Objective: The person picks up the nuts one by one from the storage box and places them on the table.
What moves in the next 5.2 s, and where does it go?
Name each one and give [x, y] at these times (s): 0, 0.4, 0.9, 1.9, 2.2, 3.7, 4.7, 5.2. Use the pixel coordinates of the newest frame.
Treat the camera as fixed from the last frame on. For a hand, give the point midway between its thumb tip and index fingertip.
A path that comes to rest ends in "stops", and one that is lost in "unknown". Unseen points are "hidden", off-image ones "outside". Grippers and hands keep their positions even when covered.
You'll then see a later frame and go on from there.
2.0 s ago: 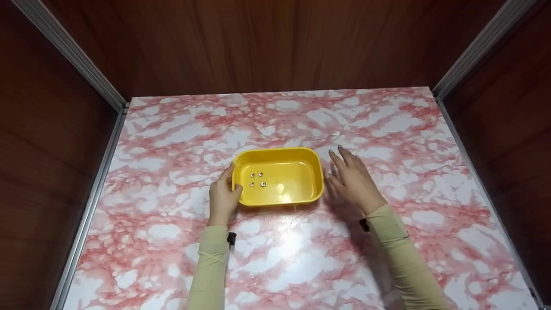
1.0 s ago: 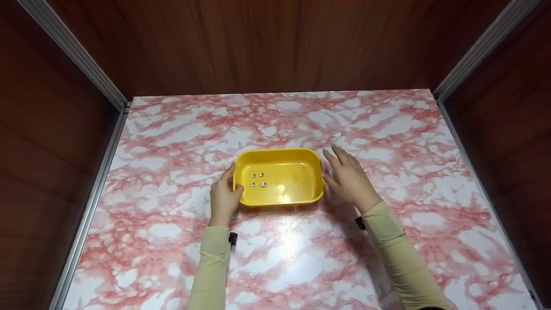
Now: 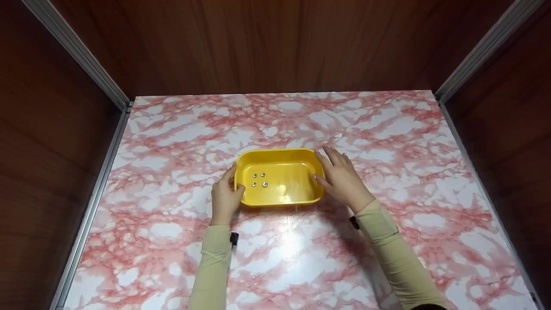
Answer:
right hand: [319, 162] [315, 162] [312, 161] [304, 157] [302, 157] [285, 157] [282, 160] [281, 160]

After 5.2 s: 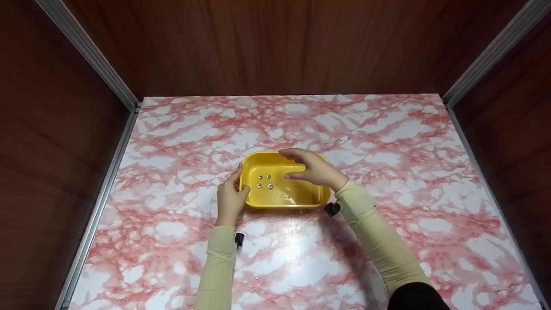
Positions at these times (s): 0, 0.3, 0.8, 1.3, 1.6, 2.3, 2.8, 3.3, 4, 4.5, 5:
right hand: [286, 161] [285, 161] [283, 160] [282, 161] [282, 160] [280, 158] [280, 158] [276, 159] [273, 160] [274, 165] [273, 169]

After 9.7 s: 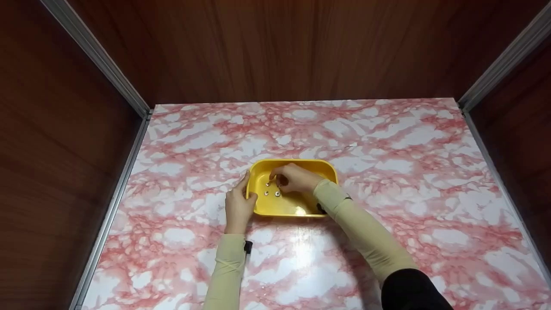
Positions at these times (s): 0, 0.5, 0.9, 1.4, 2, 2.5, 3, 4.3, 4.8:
small silver metal nut: [279, 186] [280, 184] [279, 183] [279, 182] [279, 177] [282, 173] [286, 171] [306, 169] [315, 168]
right hand: [279, 181] [280, 179] [279, 178] [277, 177] [278, 171] [281, 167] [286, 165] [307, 161] [316, 161]

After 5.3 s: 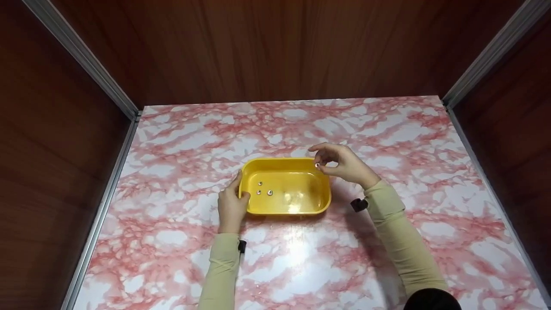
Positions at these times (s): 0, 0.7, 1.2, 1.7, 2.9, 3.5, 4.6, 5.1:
small silver metal nut: [317, 164] [332, 165] [338, 167] [339, 171] [338, 178] stops
right hand: [318, 157] [333, 158] [339, 160] [341, 164] [340, 171] [339, 173] stops

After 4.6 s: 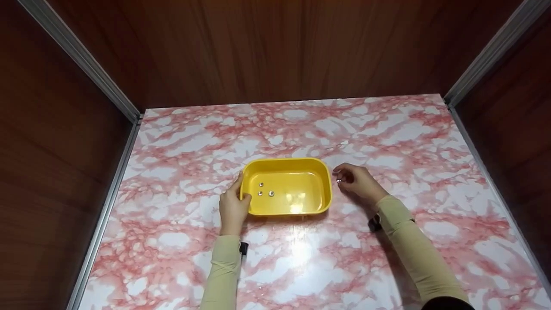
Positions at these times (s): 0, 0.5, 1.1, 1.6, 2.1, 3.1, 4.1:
right hand: [340, 175] [341, 176] [345, 177] [346, 178] [346, 175] [342, 171] [327, 167]

